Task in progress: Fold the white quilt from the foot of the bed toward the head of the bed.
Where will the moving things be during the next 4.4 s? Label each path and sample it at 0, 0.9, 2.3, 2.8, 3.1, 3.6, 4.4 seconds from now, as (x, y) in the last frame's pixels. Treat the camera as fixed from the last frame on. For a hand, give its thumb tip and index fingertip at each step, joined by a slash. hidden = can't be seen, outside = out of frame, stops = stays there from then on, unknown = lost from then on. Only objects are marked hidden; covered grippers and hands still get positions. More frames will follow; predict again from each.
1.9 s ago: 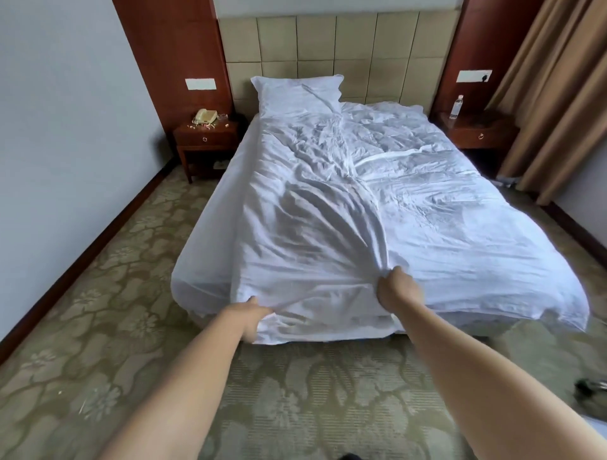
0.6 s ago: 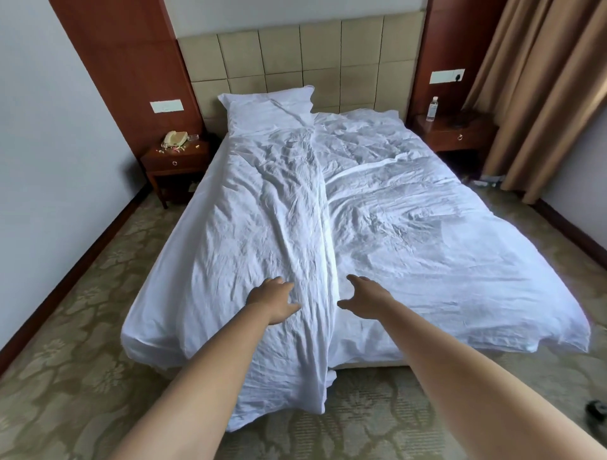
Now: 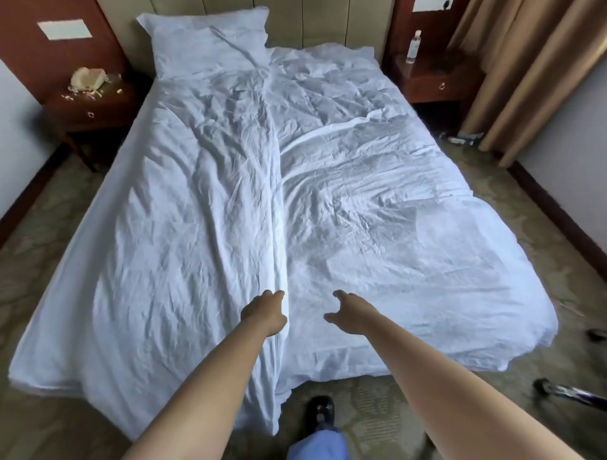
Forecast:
white quilt: (303, 199) (290, 207) (308, 180) (308, 180) (308, 180) (308, 180) (366, 205)
left hand: (281, 312)/(281, 292) (268, 369)/(222, 343) (292, 316)/(289, 302) (300, 252)/(299, 237) (351, 248)/(351, 231) (464, 245)/(459, 231) (508, 295)/(509, 283)
right hand: (325, 312)/(336, 288) (233, 327)/(238, 328) (326, 276)/(321, 267) (336, 244)/(338, 225) (375, 249)/(380, 232) (474, 251)/(473, 242) (532, 301)/(534, 322)

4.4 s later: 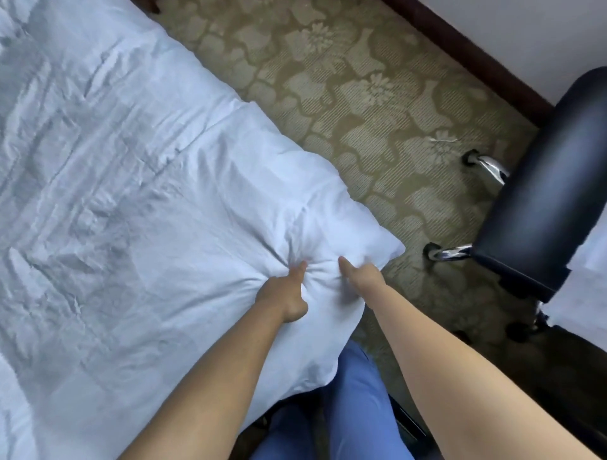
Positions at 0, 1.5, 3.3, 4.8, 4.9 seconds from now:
white quilt: (123, 199) outside outside outside outside
left hand: (294, 298)/(304, 258) (0, 342)/(34, 330) outside outside outside
right hand: (342, 258)/(362, 268) outside outside outside outside

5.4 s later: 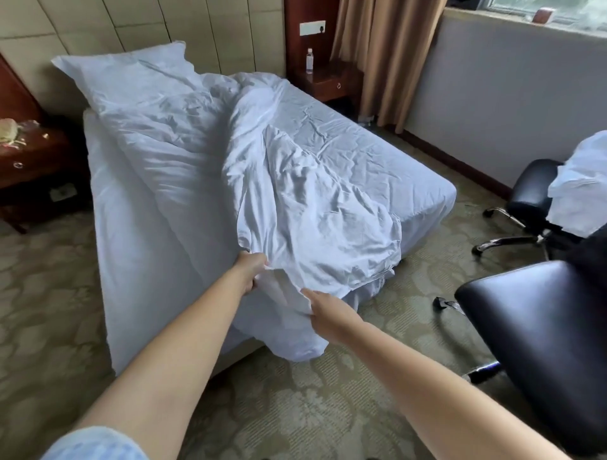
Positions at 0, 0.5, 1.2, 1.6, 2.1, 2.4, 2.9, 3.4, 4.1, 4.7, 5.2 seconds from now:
white quilt: (261, 185) (287, 178) (305, 197) (313, 206) (267, 194) (267, 194) (267, 194) (267, 194) (264, 184) (224, 168) (258, 186)
left hand: (263, 266)/(257, 253) (294, 251)/(311, 246) (294, 322)/(300, 315) (265, 318)/(270, 321) (295, 366)/(302, 361) (271, 322)/(271, 309) (203, 261)/(215, 244) (214, 205)/(227, 203) (233, 172)/(245, 174) (161, 157)/(169, 161) (133, 195)/(158, 188)
right hand: (315, 308)/(299, 292) (350, 255)/(344, 214) (374, 288)/(362, 275) (388, 275)/(374, 263) (378, 347)/(363, 341) (320, 325)/(307, 302) (266, 265)/(265, 251) (253, 207)/(261, 201) (236, 191)/(234, 187) (170, 178)/(168, 168) (162, 216)/(183, 200)

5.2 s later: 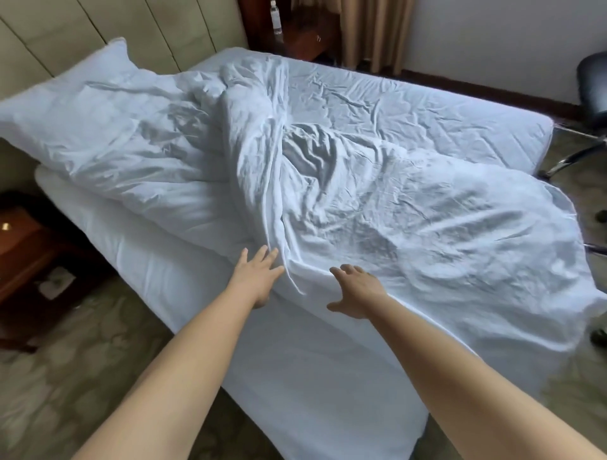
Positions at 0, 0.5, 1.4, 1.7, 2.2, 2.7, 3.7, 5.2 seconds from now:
white quilt: (308, 199) (308, 199) (308, 199) (308, 199) (297, 196) (271, 174) (160, 161) (175, 137)
left hand: (261, 288)/(281, 261) (208, 291)/(230, 257) (184, 211)/(206, 192) (206, 184)/(230, 169) (235, 163)/(264, 153) (210, 151)/(214, 151) (108, 173)/(134, 171) (133, 104)/(141, 108)
right hand: (327, 304)/(331, 266) (232, 312)/(258, 269) (224, 219)/(246, 201) (241, 197)/(264, 184) (241, 185)/(264, 183) (226, 175)/(230, 174) (143, 209)/(168, 190) (140, 141)/(142, 132)

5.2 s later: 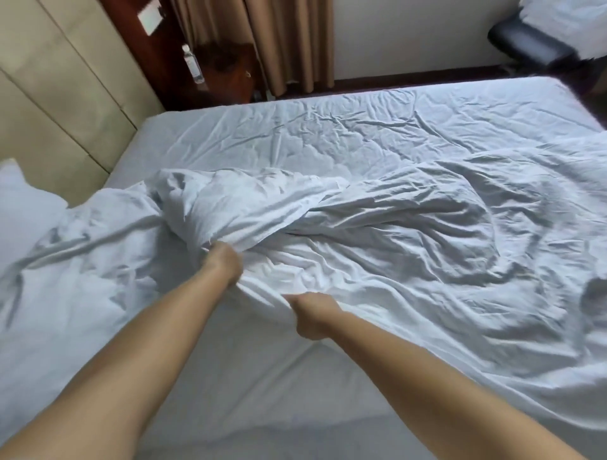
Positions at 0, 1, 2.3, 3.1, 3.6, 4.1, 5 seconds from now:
white quilt: (351, 275) (308, 312) (227, 331) (156, 350) (133, 347) (119, 351) (124, 317)
left hand: (223, 262)/(224, 259) (179, 366)/(199, 330) (54, 369)/(68, 337) outside outside outside outside
right hand: (302, 317)/(276, 298) (245, 339)/(262, 317) (146, 356)/(147, 333) outside/(0, 376) outside outside/(3, 316) (11, 300)/(28, 284)

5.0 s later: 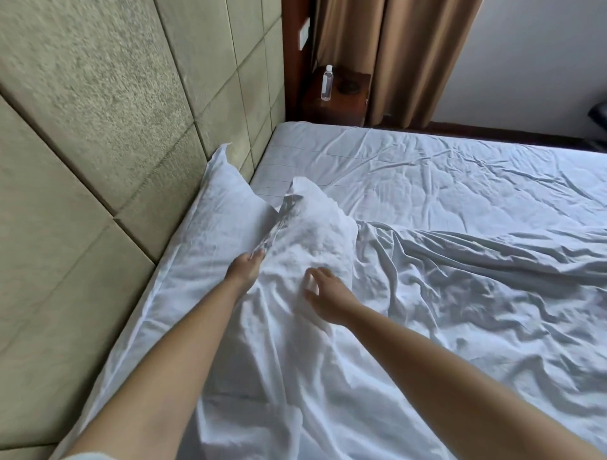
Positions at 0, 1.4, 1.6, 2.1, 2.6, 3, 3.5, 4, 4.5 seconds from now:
white quilt: (427, 332) (422, 290) (417, 299) (424, 339) (457, 349) (474, 340) (478, 331) (403, 314) (408, 335)
left hand: (263, 247)/(264, 268) (273, 230)/(255, 240) (266, 238)/(268, 272) (243, 264)/(272, 268) (292, 349)/(281, 333) (370, 393)/(385, 370) (299, 314)/(306, 320) (205, 279)/(218, 300) (239, 303)/(249, 303)
right hand: (304, 291)/(305, 277) (313, 245)/(317, 237) (281, 253)/(288, 255) (255, 291)/(307, 262) (340, 315)/(334, 265) (348, 320)/(384, 288) (328, 304)/(331, 302) (220, 310)/(220, 308) (241, 347)/(241, 336)

